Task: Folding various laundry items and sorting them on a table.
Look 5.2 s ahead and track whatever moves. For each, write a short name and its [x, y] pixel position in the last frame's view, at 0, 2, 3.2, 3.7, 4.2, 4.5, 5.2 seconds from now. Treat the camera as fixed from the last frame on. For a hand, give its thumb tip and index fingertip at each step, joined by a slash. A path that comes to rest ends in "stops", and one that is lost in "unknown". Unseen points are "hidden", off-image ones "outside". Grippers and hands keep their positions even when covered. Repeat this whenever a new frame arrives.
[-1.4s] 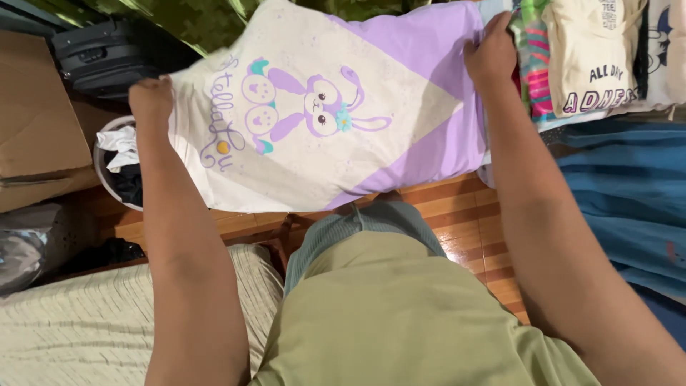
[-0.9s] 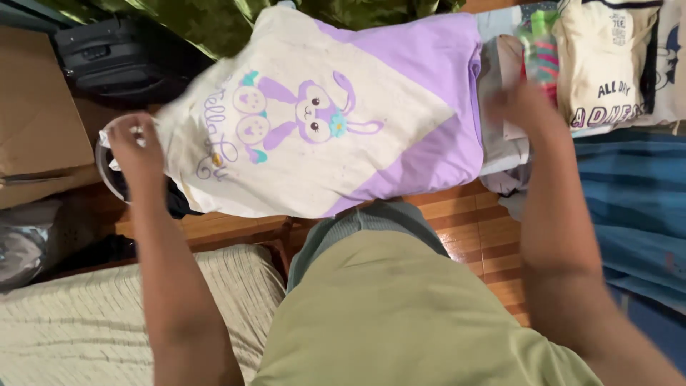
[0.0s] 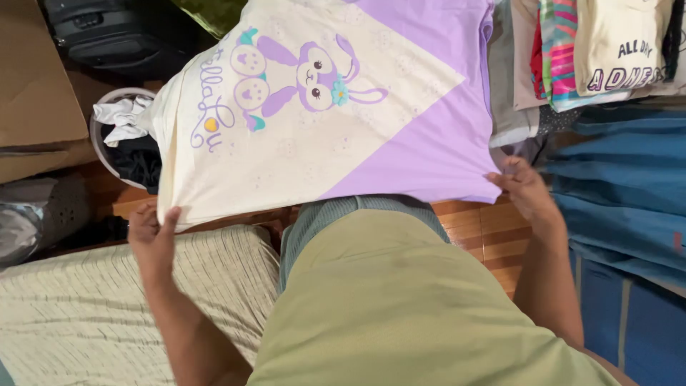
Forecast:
purple and cream bunny shirt: [327, 107] outside [311, 75] [317, 64] [341, 69] [333, 63] [326, 86]
left hand: [175, 208]/[164, 202] outside [156, 112]/[150, 116] [134, 79]/[124, 81] [217, 26]/[214, 45] outside [163, 108]/[154, 94]
right hand: [493, 176]/[497, 168] outside [435, 58]/[441, 39] [459, 13]/outside outside outside [477, 71]/[474, 57]

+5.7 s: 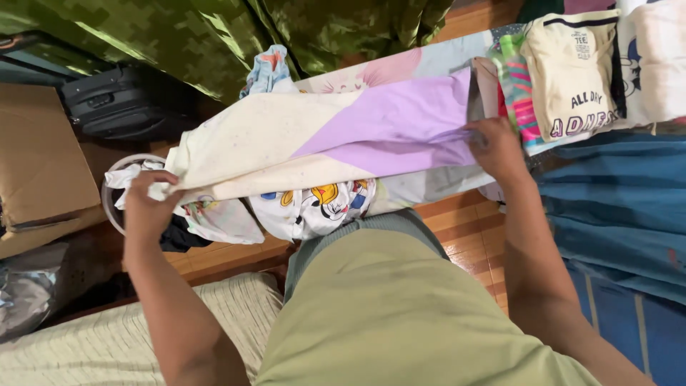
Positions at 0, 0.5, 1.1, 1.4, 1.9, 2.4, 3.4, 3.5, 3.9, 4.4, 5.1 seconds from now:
purple and cream bunny shirt: [327, 136] [326, 132] [322, 127] [321, 131] [306, 130] [317, 123] [331, 129] [332, 128] [323, 125] [365, 115] [375, 111]
left hand: [184, 192]/[172, 179] [199, 141]/[177, 151] [162, 142]/[168, 153] [203, 128]/[190, 116] [136, 112]/[142, 121] [188, 155]/[179, 153] [242, 158]/[211, 136] [245, 159]/[212, 138] [239, 163]/[213, 135] [335, 170]/[309, 114] [402, 166]/[417, 129]
right hand: [471, 143]/[468, 128] [437, 85]/[453, 59] [320, 143]/[316, 129] [257, 194]/[234, 175] [252, 188]/[231, 169] [219, 142]/[211, 137] [305, 137]/[304, 125] [306, 137]/[303, 122] [303, 144]/[298, 126] [330, 121]/[326, 113] [421, 106]/[432, 86]

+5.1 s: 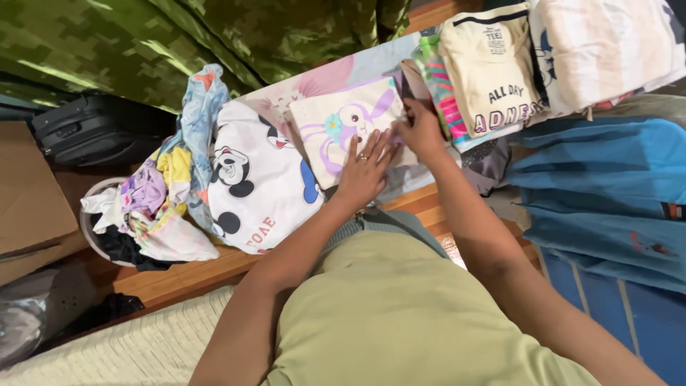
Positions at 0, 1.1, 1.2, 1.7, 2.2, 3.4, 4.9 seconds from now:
purple and cream bunny shirt: [352, 129] [355, 147] [354, 145] [348, 157] [351, 153] [517, 47] [507, 91]
white pastel-striped romper: [169, 234] [169, 234] [169, 234] [169, 234] [169, 234] [169, 234] [192, 240]
small yellow garment: [176, 172] [176, 172] [176, 172] [176, 172] [176, 172] [176, 172] [186, 186]
left hand: [384, 181]/[395, 144] [318, 150]/[313, 143] [326, 177]/[314, 163] [313, 194]/[304, 198] [328, 139]/[327, 137] [455, 76]/[453, 73] [192, 227]/[173, 223]
right hand: [397, 120]/[406, 99] [401, 130]/[407, 125] [399, 147]/[401, 149] [392, 151]/[392, 157] [393, 127]/[391, 128] [500, 72]/[502, 35] [213, 209]/[196, 203]

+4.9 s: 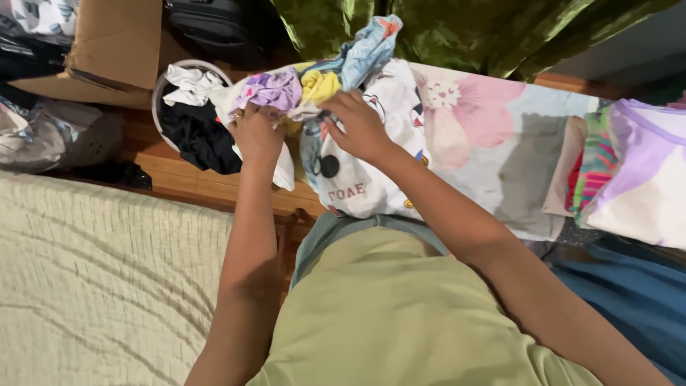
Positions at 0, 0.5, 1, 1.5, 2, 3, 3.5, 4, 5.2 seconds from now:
white pastel-striped romper: [263, 139] [270, 144] [327, 104] [461, 165] [454, 177] [440, 145] [441, 144] [453, 138] [436, 116]
small yellow garment: [319, 88] [313, 109] [418, 162] [438, 141] [433, 157] [516, 152] stops
left hand: [283, 127]/[271, 113] [267, 148]/[242, 112] [310, 109]/[318, 70] [454, 187]/[464, 179] [409, 190]/[427, 151] [429, 164]/[418, 131] [407, 132]/[400, 106] [415, 90]/[412, 89] [396, 92]/[388, 82]
right hand: [329, 122]/[321, 108] [325, 104]/[310, 88] [432, 151]/[431, 136] [509, 140]/[479, 141] [479, 188]/[484, 175] [453, 164]/[473, 136] [516, 177]/[521, 168] [518, 147]/[535, 139] [505, 122]/[512, 105]

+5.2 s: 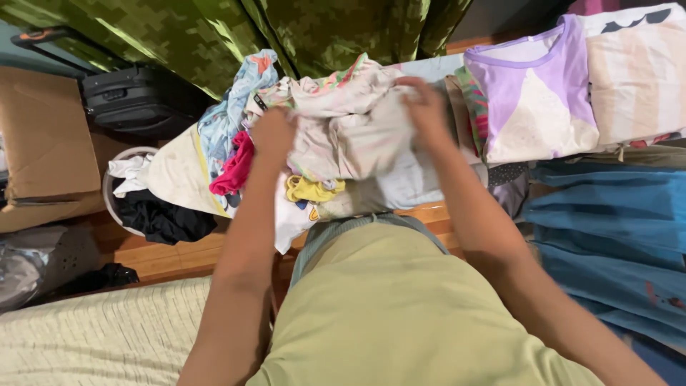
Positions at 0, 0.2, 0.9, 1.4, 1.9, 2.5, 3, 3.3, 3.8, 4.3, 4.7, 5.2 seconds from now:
white pastel-striped romper: [348, 120] [344, 118] [389, 120] [390, 134] [372, 130] [374, 79] [402, 30] [353, 26] [372, 104] [378, 118] [376, 134] [367, 124]
left hand: [297, 118]/[287, 112] [233, 80]/[234, 72] [346, 125]/[342, 112] [331, 171]/[330, 161] [349, 142]/[327, 138] [319, 17]/[318, 20] unknown
right hand: [401, 102]/[400, 85] [459, 150]/[461, 132] [461, 142]/[469, 135] [500, 147]/[492, 146] [402, 161]/[407, 167] [452, 51]/[431, 46] outside outside [428, 160]/[438, 157] [447, 156]/[448, 160] [437, 188]/[453, 185] [352, 176]/[349, 153]

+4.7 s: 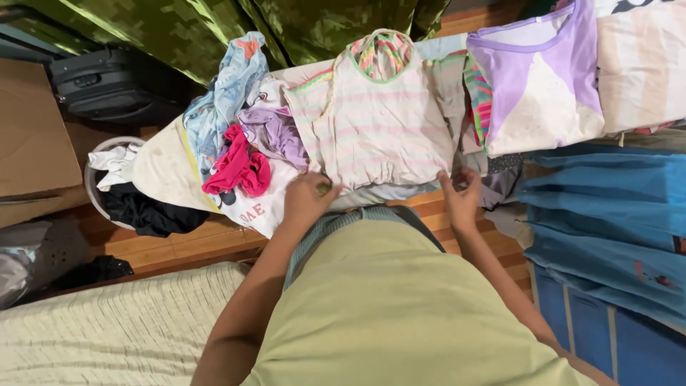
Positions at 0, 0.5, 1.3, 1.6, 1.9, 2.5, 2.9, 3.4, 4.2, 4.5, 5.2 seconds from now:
white pastel-striped romper: [377, 118] [368, 107] [353, 110] [364, 82] [414, 60] [404, 117] [423, 103] [582, 38] [568, 54] [573, 68] [573, 68]
small yellow garment: [330, 161] [330, 161] [330, 161] [330, 161] [330, 161] [330, 161] [330, 161] [330, 161] [330, 161] [412, 76] [290, 164]
small lavender garment: [274, 134] [274, 134] [274, 134] [274, 134] [274, 134] [274, 134] [274, 134] [274, 134] [274, 134] [274, 134] [339, 126]
small hot pink garment: [237, 166] [237, 166] [237, 166] [237, 166] [237, 166] [237, 166] [237, 166] [237, 166] [237, 166] [237, 166] [278, 148]
white Mickey Mouse shirt: [260, 202] [260, 202] [260, 202] [260, 202] [260, 202] [260, 202] [260, 202] [260, 202] [260, 202] [260, 202] [250, 170]
left hand: [341, 191]/[327, 188] [304, 90]/[318, 92] [330, 108]/[309, 115] [317, 82]/[320, 87] [364, 78]/[358, 77] [370, 123]/[356, 128] [377, 92]/[361, 93] [527, 48]/[514, 48] [409, 117]/[414, 116] [355, 135]/[352, 133] [272, 163]/[255, 148]
right hand: [442, 173]/[459, 169] [353, 163]/[349, 139] [376, 78]/[382, 79] [413, 32]/[403, 34] [461, 67]/[456, 80] [400, 167]/[406, 132] [463, 84]/[441, 91] [628, 25]/[616, 15] [526, 68]/[558, 32] [409, 96]/[405, 72] [361, 150]/[340, 114]

